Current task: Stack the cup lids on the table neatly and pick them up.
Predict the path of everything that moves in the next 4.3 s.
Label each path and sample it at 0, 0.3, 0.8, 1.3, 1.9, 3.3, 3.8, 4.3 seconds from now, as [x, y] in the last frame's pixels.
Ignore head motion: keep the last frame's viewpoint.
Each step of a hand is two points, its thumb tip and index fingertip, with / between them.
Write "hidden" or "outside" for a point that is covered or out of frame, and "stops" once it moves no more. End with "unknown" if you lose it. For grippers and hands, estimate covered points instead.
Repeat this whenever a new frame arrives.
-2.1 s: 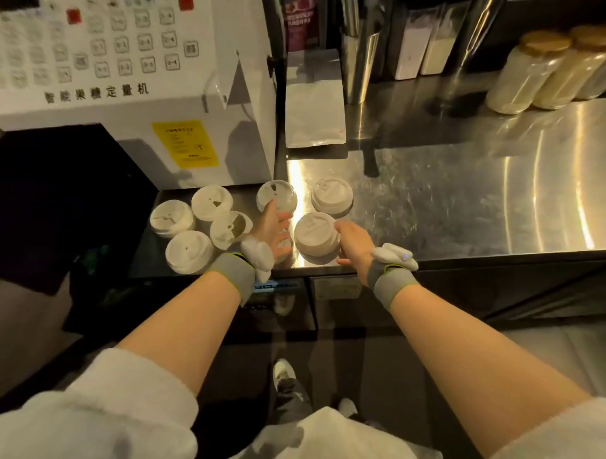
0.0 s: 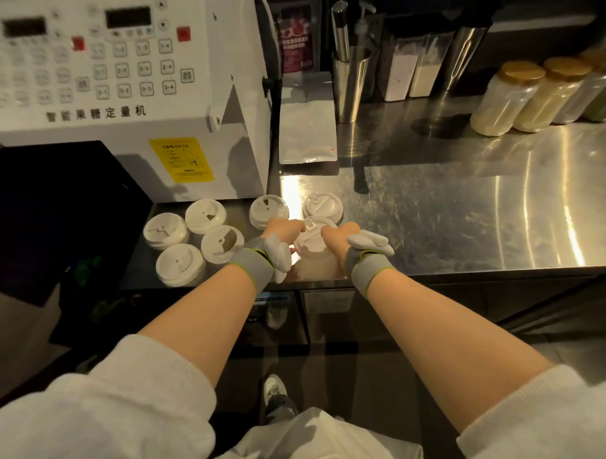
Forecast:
stack of white cup lids: [313, 238] [315, 215] [319, 197] [322, 205] [324, 206] [325, 260] [324, 265] [320, 264]
left hand: [300, 231]/[300, 230] [304, 209]/[302, 208] [306, 192]/[307, 192] [310, 198]/[307, 196] [308, 204]/[309, 206] [311, 257]/[310, 263] [300, 268]/[311, 266] [301, 263]/[299, 249]
right hand: [324, 231]/[330, 237] [323, 206]/[327, 216] [330, 187]/[331, 203] [333, 197]/[337, 204] [337, 203]/[337, 205] [334, 252]/[341, 256] unknown

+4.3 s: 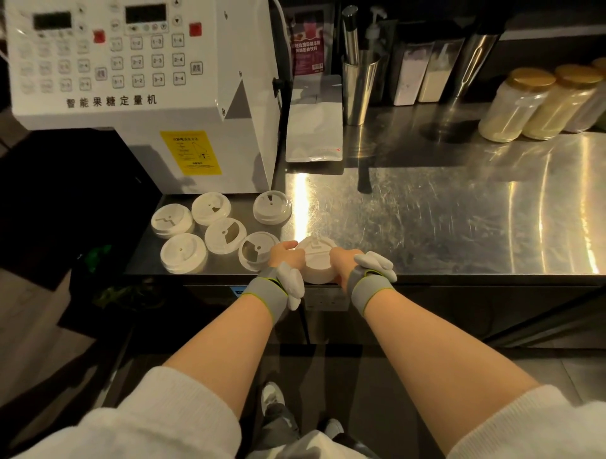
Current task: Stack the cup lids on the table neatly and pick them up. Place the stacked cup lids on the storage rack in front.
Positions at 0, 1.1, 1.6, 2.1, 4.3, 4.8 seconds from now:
stack of white cup lids: [318, 258] [232, 233] [112, 238] [21, 246] hidden hidden
right hand: [331, 255]/[338, 260] [244, 225]/[253, 225] [122, 230]/[138, 227] [32, 233]/[50, 232] unknown

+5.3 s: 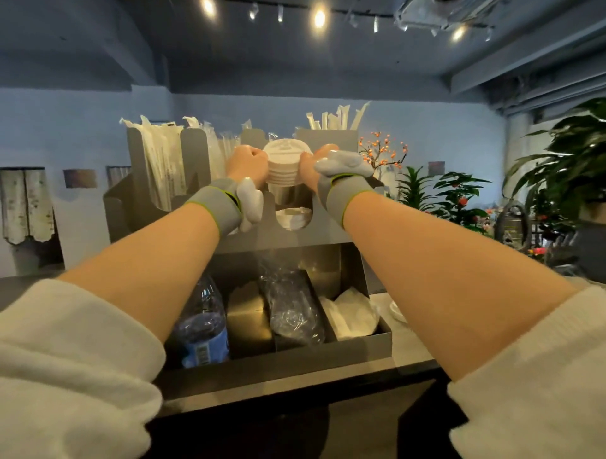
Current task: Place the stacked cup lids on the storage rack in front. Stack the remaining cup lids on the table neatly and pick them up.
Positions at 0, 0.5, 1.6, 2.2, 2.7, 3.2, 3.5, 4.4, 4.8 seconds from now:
stack of white cup lids: [286, 161] [289, 183] [296, 213] [296, 213] [296, 213] hidden hidden hidden hidden
left hand: [258, 152]/[263, 158] [265, 170]/[260, 179] [286, 176]/[285, 176] [425, 270]/[425, 274] [493, 439]/[496, 451] outside outside unknown
right hand: [308, 155]/[312, 160] [307, 175]/[314, 179] [324, 190]/[326, 186] [465, 294]/[472, 282] outside outside outside unknown

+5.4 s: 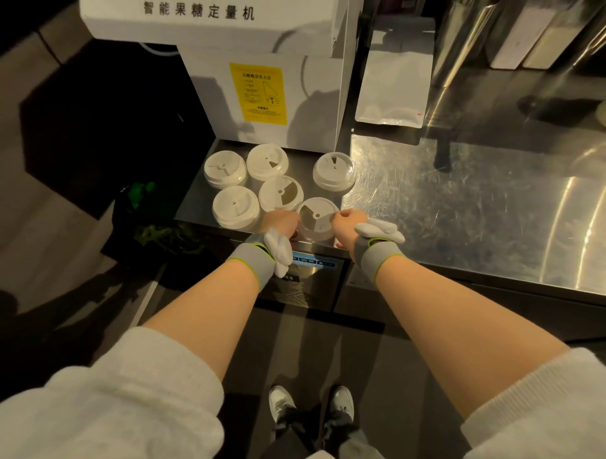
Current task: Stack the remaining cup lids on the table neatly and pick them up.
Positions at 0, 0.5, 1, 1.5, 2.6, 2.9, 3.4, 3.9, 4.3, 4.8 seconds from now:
stack of white cup lids: [317, 219] [322, 219] [322, 207] [292, 206] [281, 193] [280, 193] [283, 202] [284, 211] [289, 217] [290, 219]
left hand: [294, 219]/[297, 222] [310, 217]/[307, 220] [305, 214]/[297, 203] [273, 211]/[280, 211] [260, 197]/[264, 190] [260, 196]/[266, 193] [260, 205]/[267, 207] [266, 216]/[269, 210] [276, 224]/[268, 224] [278, 229]/[277, 231]
right hand: [329, 211]/[329, 219] [331, 215]/[338, 219] [334, 209]/[344, 203] [306, 205]/[314, 204] [294, 190]/[299, 192] [295, 192]/[302, 192] [303, 193]/[303, 203] [304, 207]/[303, 220] [296, 213]/[304, 219] [297, 220]/[306, 217]

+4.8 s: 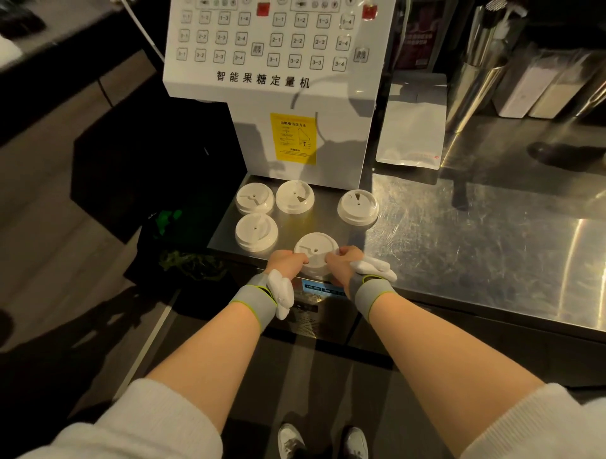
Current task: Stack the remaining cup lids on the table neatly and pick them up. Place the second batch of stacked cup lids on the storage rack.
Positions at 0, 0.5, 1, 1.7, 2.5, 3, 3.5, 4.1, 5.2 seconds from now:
stack of white cup lids: [316, 251] [290, 239] [261, 231] [257, 229] [256, 231] [257, 241] [250, 233] [5, 124] hidden
left hand: [307, 260]/[304, 262] [271, 248]/[273, 247] [244, 235]/[238, 232] [235, 231]/[231, 228] [230, 225]/[235, 232] [231, 233]/[234, 248] [223, 227]/[228, 242] outside unknown
right hand: [323, 252]/[331, 250] [296, 242]/[305, 241] [266, 235]/[277, 228] [257, 226]/[273, 223] [264, 220]/[268, 229] [262, 227]/[268, 236] [262, 227]/[266, 233] [46, 109]/[53, 107] unknown

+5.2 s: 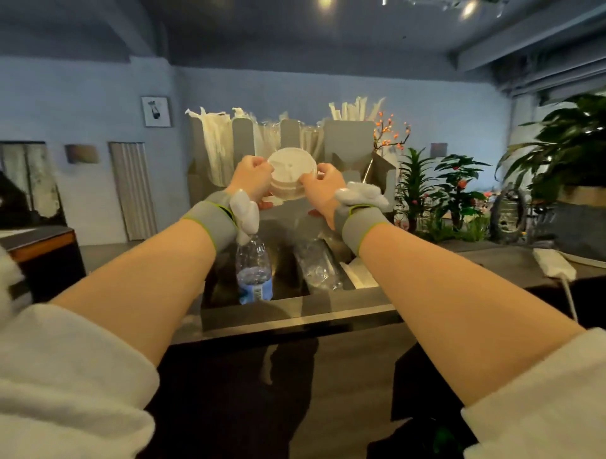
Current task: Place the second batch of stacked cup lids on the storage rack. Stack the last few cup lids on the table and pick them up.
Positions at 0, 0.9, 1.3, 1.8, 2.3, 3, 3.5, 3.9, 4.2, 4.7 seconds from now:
stack of white cup lids: [292, 172] [278, 162] [278, 190] [278, 190] [278, 190] hidden hidden hidden hidden hidden
left hand: [270, 168]/[274, 162] [259, 143]/[249, 149] [262, 157]/[246, 163] [266, 158]/[263, 162] [296, 204]/[296, 209] [444, 417]/[436, 419] outside outside outside outside
right hand: [299, 171]/[314, 165] [287, 154]/[297, 161] [285, 162]/[299, 161] [294, 168]/[300, 160] [333, 210]/[337, 200] [493, 452]/[495, 444] outside outside unknown

